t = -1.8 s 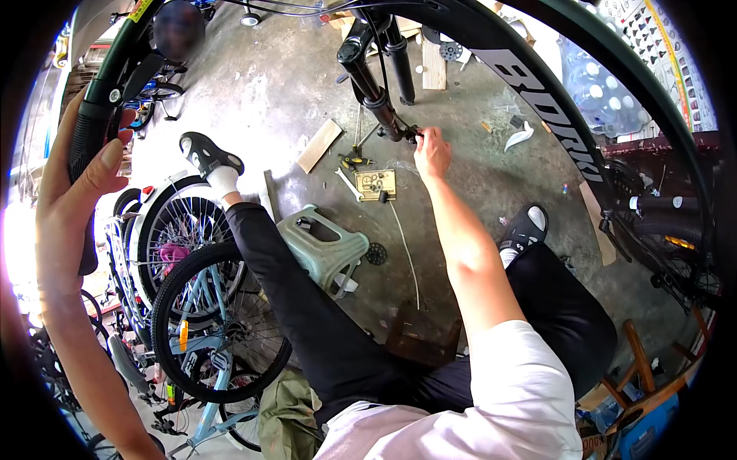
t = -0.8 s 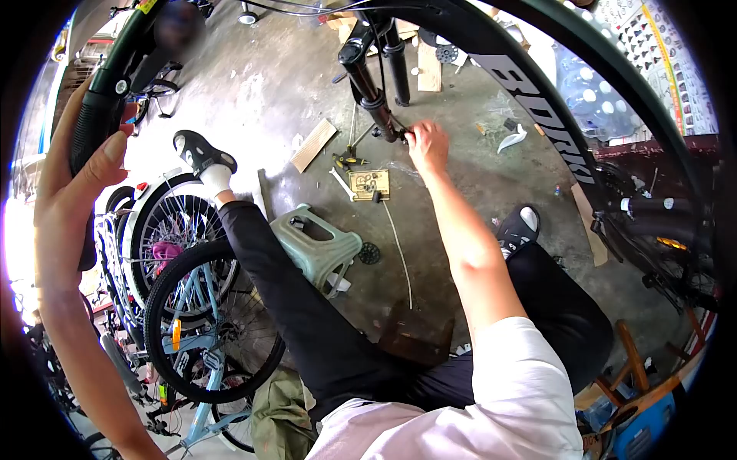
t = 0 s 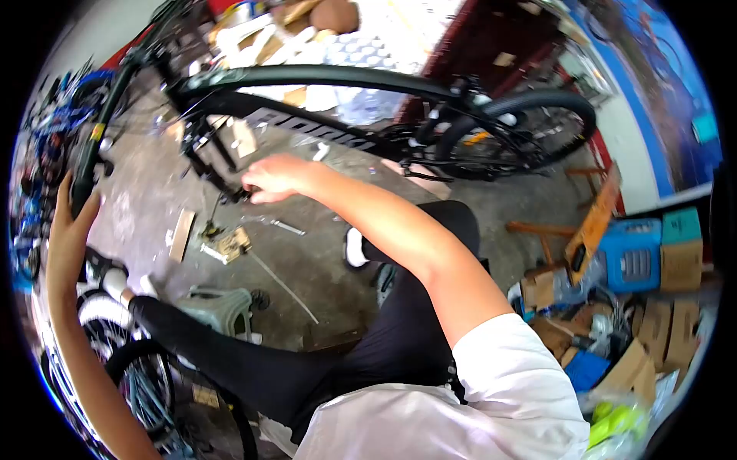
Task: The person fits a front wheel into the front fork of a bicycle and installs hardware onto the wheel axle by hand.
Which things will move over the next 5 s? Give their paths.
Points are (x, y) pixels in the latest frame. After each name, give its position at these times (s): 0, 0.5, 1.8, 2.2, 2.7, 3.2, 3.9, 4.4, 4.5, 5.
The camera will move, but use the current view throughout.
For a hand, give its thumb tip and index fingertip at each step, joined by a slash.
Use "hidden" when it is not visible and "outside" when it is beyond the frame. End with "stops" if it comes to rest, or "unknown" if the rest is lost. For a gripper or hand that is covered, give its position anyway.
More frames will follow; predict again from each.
black BORKI bicycle: (294, 122) (310, 129) (308, 130) (313, 127) (319, 129) (316, 128) (271, 124) (272, 124) (275, 125) (252, 118)
left hand: (91, 197)/(75, 172) (84, 210)/(71, 185) (79, 215)/(67, 180) (83, 214)/(67, 174) (83, 221)/(66, 177) (83, 215)/(69, 170) (90, 214)/(62, 194) (93, 213)/(68, 193) (91, 208)/(63, 184) (83, 215)/(51, 185)
right hand: (256, 203)/(252, 190) (248, 187)/(243, 177) (241, 205)/(235, 195) (242, 213)/(237, 202) (244, 215)/(239, 206) (244, 215)/(238, 204) (242, 217)/(238, 204) (249, 215)/(245, 203) (250, 214)/(245, 202) (257, 199)/(254, 185)

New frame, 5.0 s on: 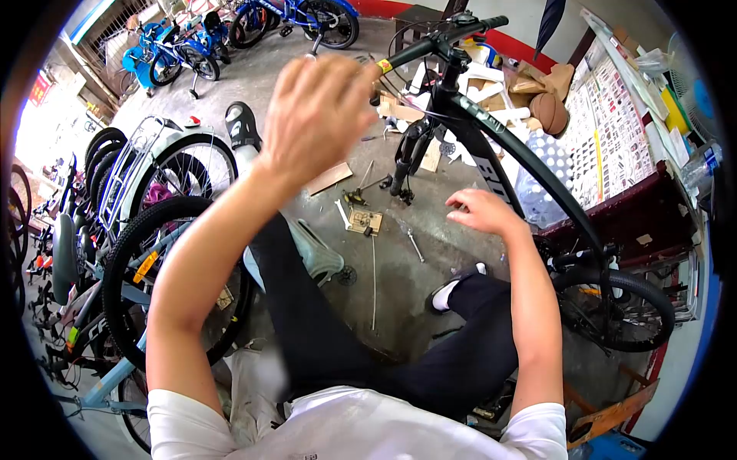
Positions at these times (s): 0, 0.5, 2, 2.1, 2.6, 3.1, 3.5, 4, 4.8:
front wheel with knobby black tire: (179, 285) (179, 285) (178, 283) (178, 282) (178, 283) (177, 283) (178, 283) (162, 309) (262, 236)
left hand: (368, 113)/(374, 67) (313, 291)/(315, 282) (124, 237)/(111, 245) (124, 236)/(111, 245) (124, 237)/(111, 245) (123, 238)/(110, 245) (125, 242)/(112, 251) (99, 302)/(81, 287) (157, 180)/(162, 183)
right hand: (451, 217)/(453, 206) (449, 197)/(451, 188) (443, 197)/(444, 188) stops

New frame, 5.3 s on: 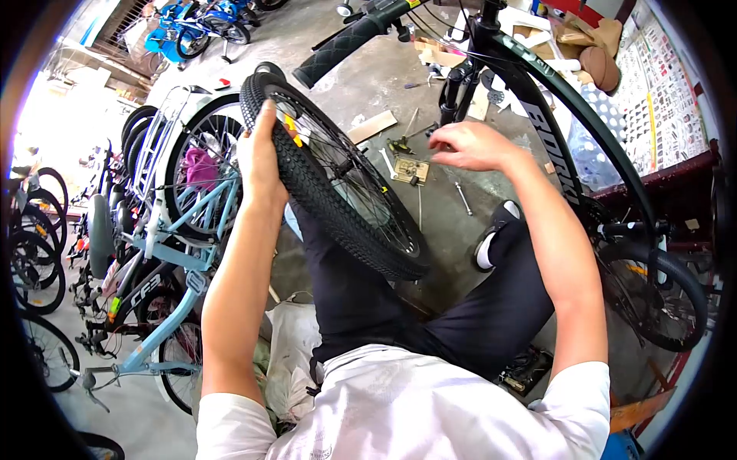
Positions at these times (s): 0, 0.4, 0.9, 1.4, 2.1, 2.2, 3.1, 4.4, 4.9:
black BORKI bicycle: (553, 144) (553, 144) (553, 144) (553, 144) (553, 144) (553, 144) (553, 144) (541, 121) (541, 123)
front wheel with knobby black tire: (337, 175) (322, 164) (359, 154) (358, 154) (313, 165) (312, 163) (321, 169) (310, 130) (303, 132)
left hand: (271, 102)/(284, 118) (306, 165)/(309, 161) (342, 169)/(344, 177) (346, 171)/(347, 178) (269, 113)/(263, 88) (269, 115)/(264, 93) (268, 114)/(272, 105) (248, 80)/(254, 77) (250, 82)/(255, 80)
right hand: (436, 161)/(437, 145) (359, 228)/(357, 145) (375, 220)/(373, 140) (377, 219)/(373, 140) (379, 140)/(377, 133) (373, 146)/(371, 141) (361, 154)/(360, 147) (458, 90)/(473, 77) (453, 82)/(465, 72)

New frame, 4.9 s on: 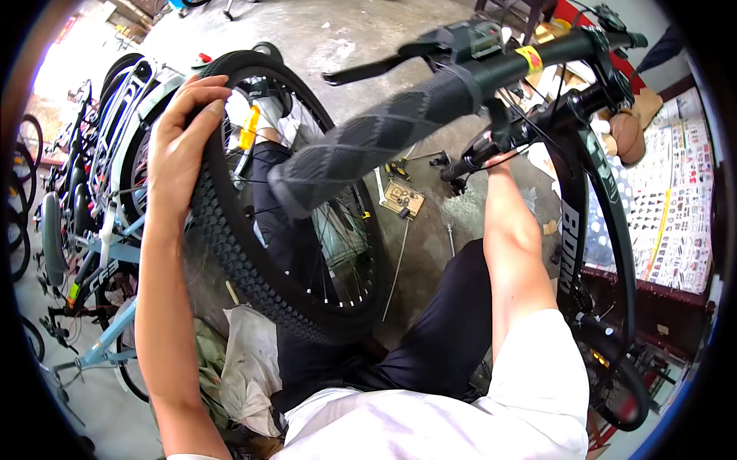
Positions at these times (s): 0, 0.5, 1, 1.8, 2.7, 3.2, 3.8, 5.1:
black BORKI bicycle: (571, 224) (587, 222) (630, 268) (642, 404) (636, 398) (642, 389) (624, 386) (633, 380)
front wheel with knobby black tire: (288, 198) (278, 204) (273, 217) (301, 207) (363, 132) (395, 155) (349, 204) (431, 110)
left hand: (217, 104)/(227, 97) (215, 112)/(223, 102) (227, 105)/(226, 101) (230, 77)/(203, 64) outside (325, 95)/(313, 90) (237, 161)/(252, 163) (397, 23)/outside
right hand: (484, 124)/(501, 116) (491, 114)/(503, 111) (525, 122)/(531, 124) (663, 223)/(646, 231) (675, 222)/(668, 224) (676, 215)/(675, 214) (667, 202)/(660, 203) (666, 201)/(662, 201)

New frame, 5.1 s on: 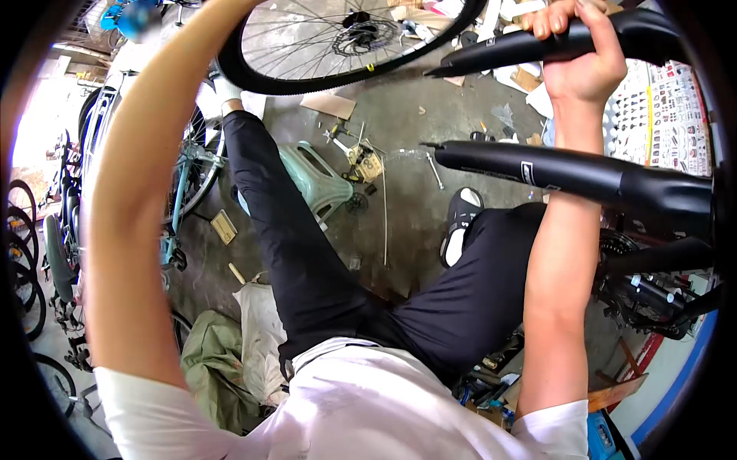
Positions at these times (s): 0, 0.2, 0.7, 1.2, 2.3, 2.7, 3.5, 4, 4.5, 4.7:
black BORKI bicycle: (662, 255) (662, 258) (673, 282) (678, 287) (687, 318) (696, 274) (701, 247) (713, 246) hidden hidden
front wheel with knobby black tire: (355, 25) (373, 27) (370, 25) (348, 41) (314, 74) (323, 65) (360, 50) (405, 61) (412, 60) (412, 58)
left hand: outside outside outside outside (249, 36)/(248, 6) (293, 20)/outside (516, 160)/(543, 37) (532, 145)/(557, 98) stops
right hand: outside/(583, 3) (598, 19)/(590, 19) (613, 18)/(604, 21) (601, 23)/(593, 29) unknown

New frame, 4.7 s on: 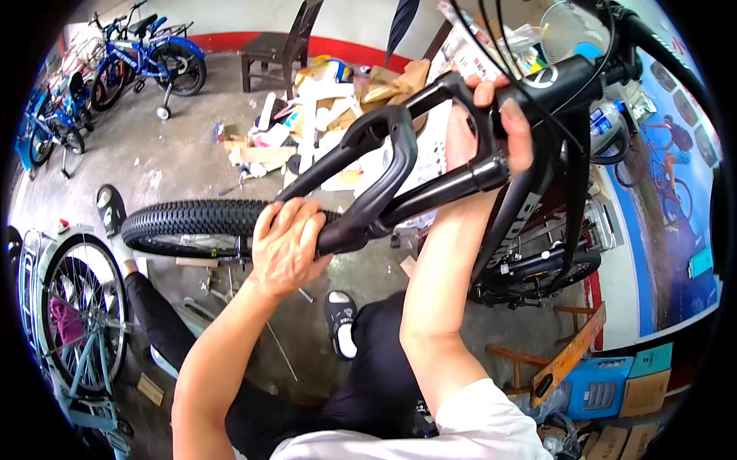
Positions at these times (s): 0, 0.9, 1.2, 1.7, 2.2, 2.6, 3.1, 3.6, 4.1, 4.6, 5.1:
black BORKI bicycle: (522, 201) (490, 231) (474, 233) (459, 231) (453, 225) (430, 222) (433, 221) (434, 224) (420, 221) (406, 175) (398, 144)
front wheel with knobby black tire: (230, 231) (225, 249) (234, 243) (234, 237) (233, 236) (223, 232) (222, 231) (223, 234) (217, 232) (204, 191) (218, 199)
left hand: (324, 252)/(322, 220) (232, 211)/(200, 187) (252, 205)/(217, 178) (260, 196)/(227, 168) (261, 197)/(228, 169) (250, 192)/(218, 166) (251, 190)/(218, 162) (250, 192)/(219, 163) (246, 194)/(215, 170) (190, 216)/(185, 160) (191, 211)/(178, 189)
right hand: (515, 110)/(494, 96) (479, 111)/(476, 83) (458, 116)/(451, 85) (440, 120)/(432, 89) (433, 117)/(422, 82) (401, 111)/(388, 82) (409, 113)/(400, 78) (411, 116)/(400, 85) (402, 119)/(387, 91) (398, 126)/(409, 86) (407, 122)/(411, 90)

